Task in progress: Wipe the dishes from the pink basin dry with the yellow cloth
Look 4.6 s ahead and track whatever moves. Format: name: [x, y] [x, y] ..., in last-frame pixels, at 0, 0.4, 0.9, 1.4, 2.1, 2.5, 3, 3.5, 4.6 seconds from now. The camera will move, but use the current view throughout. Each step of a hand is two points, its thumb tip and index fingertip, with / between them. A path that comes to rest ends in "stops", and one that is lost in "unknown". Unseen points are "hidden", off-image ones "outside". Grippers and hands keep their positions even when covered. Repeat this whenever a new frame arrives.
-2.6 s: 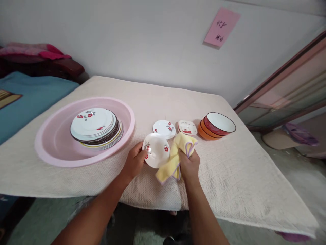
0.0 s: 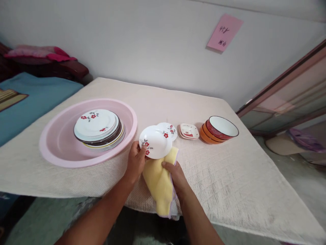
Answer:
yellow cloth with purple trim: [159, 180] [163, 180] [158, 181] [168, 179] [179, 176] [180, 180] [181, 181] [182, 182] [170, 175]
small white plate with red flowers: [155, 142] [163, 146] [157, 144] [160, 145] [164, 136] [167, 133] stops
left hand: [147, 144]/[146, 144] [161, 156]/[159, 156] [148, 145]/[148, 147] [153, 149]/[150, 149] [158, 139]/[156, 141] [162, 138]/[160, 142] [164, 138]/[163, 142] [165, 139]/[165, 143] [126, 145]/[128, 144]
right hand: [164, 162]/[159, 156] [169, 155]/[169, 149] [166, 156]/[164, 149] [174, 154]/[170, 151] [187, 158]/[182, 156] [187, 160]/[182, 158] [188, 161]/[183, 159] [189, 162]/[183, 159] [174, 157]/[171, 156]

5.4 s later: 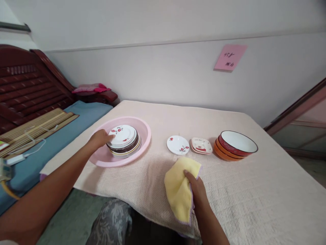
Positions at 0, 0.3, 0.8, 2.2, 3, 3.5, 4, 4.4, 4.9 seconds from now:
yellow cloth with purple trim: [180, 186] [180, 187] [186, 184] [171, 178] [176, 170] [189, 170] [180, 168] [178, 180] [183, 171]
small white plate with red flowers: [121, 134] [118, 132] [144, 136] [178, 158] [171, 164] [172, 164] [171, 164] [169, 161] [170, 165]
left hand: [116, 136]/[108, 139] [112, 132]/[107, 135] [141, 136]/[139, 133] [165, 160]/[170, 162] [170, 163]/[173, 161] [165, 159]/[168, 155] [166, 163]/[170, 160] [157, 156]/[160, 154] [172, 166]/[173, 166]
right hand: [184, 170]/[183, 170] [185, 171]/[183, 170] [194, 167]/[189, 166] [170, 171]/[167, 168] [174, 168]/[176, 163] [193, 164]/[195, 158] [179, 165]/[180, 158] [180, 167]/[181, 163] [185, 169]/[187, 164]

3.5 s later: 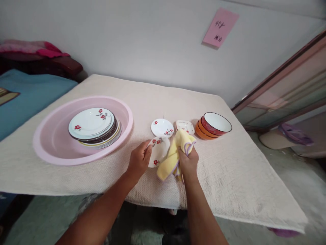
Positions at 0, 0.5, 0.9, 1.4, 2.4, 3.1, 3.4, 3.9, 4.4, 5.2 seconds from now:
yellow cloth with purple trim: [175, 154] [166, 154] [164, 166] [169, 156] [172, 162] [164, 167] [172, 164] [161, 166] [168, 167] [173, 175]
small white plate with red flowers: [157, 151] [156, 151] [155, 148] [156, 151] [164, 146] [159, 143] [164, 148] [157, 144] [165, 144] [163, 150]
left hand: [151, 147]/[153, 142] [151, 150]/[155, 147] [141, 144]/[145, 142] [158, 152]/[158, 152] [154, 147]/[154, 141] [149, 144]/[155, 138] [157, 150]/[158, 145] [145, 142]/[150, 139] [153, 146]/[156, 143] [153, 146]/[155, 148]
right hand: [179, 148]/[180, 142] [166, 151]/[166, 143] [166, 152]/[166, 148] [172, 155]/[173, 149] [175, 150]/[178, 145] [168, 150]/[169, 144] [175, 151]/[178, 145] [167, 151]/[168, 145] [172, 150]/[173, 145] [177, 152]/[174, 143]

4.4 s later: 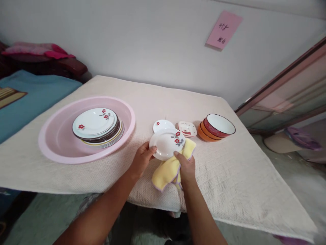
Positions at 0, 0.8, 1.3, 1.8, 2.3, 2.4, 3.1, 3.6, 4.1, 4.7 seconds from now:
yellow cloth with purple trim: [170, 168] [175, 176] [166, 178] [178, 166] [171, 161] [167, 160] [172, 163] [164, 155] [161, 158] [158, 161]
small white plate with red flowers: [167, 144] [165, 151] [160, 142] [161, 148] [164, 149] [162, 149] [159, 146] [156, 146] [154, 139] [154, 140]
left hand: [155, 146]/[158, 143] [155, 146]/[157, 149] [150, 142]/[151, 139] [154, 147]/[155, 144] [163, 157]/[165, 145] [163, 158]/[165, 147] [153, 153]/[156, 142] [153, 150]/[156, 140] [148, 144]/[149, 136] [151, 148]/[152, 138]
right hand: [174, 151]/[175, 146] [179, 153]/[176, 144] [169, 153]/[167, 146] [185, 147]/[181, 147] [175, 146]/[176, 141] [170, 148]/[170, 141] [175, 156]/[173, 151] [169, 154]/[166, 141] [166, 159]/[161, 148] [162, 160]/[156, 152]

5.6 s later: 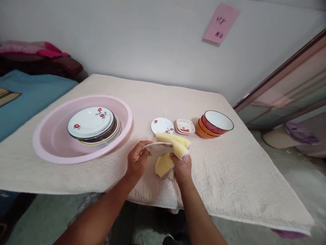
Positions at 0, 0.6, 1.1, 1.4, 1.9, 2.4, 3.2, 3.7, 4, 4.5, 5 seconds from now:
yellow cloth with purple trim: [172, 152] [172, 156] [163, 163] [172, 159] [159, 167] [158, 179] [164, 183] [161, 181] stops
small white plate with red flowers: [157, 148] [162, 143] [158, 140] [165, 141] [156, 135] [159, 129] [165, 127] stops
left hand: [150, 149]/[152, 144] [153, 146]/[154, 142] [150, 143]/[149, 144] [156, 147]/[156, 146] [151, 143]/[150, 141] [153, 135]/[153, 136] [158, 132]/[158, 137] [158, 132]/[158, 137] [159, 132]/[158, 137] [160, 132]/[158, 136] [160, 132]/[156, 132]
right hand: [171, 152]/[174, 143] [174, 149]/[176, 143] [170, 150]/[169, 144] [176, 149]/[178, 143] [164, 156]/[162, 149] [161, 170]/[156, 163] [166, 175]/[161, 167] [163, 172]/[158, 165] stops

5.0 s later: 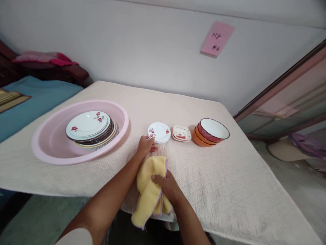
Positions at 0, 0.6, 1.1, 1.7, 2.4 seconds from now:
yellow cloth with purple trim: [150, 188] [150, 188] [152, 185] [162, 174] [162, 175]
left hand: [155, 137]/[152, 138] [154, 139]/[152, 136] [153, 141]/[150, 137] [154, 141]/[156, 144] [152, 138]/[153, 139]
right hand: [152, 177]/[150, 171] [152, 177]/[150, 172] [154, 174]/[152, 169] [167, 160]/[163, 158] [167, 162]/[164, 160]

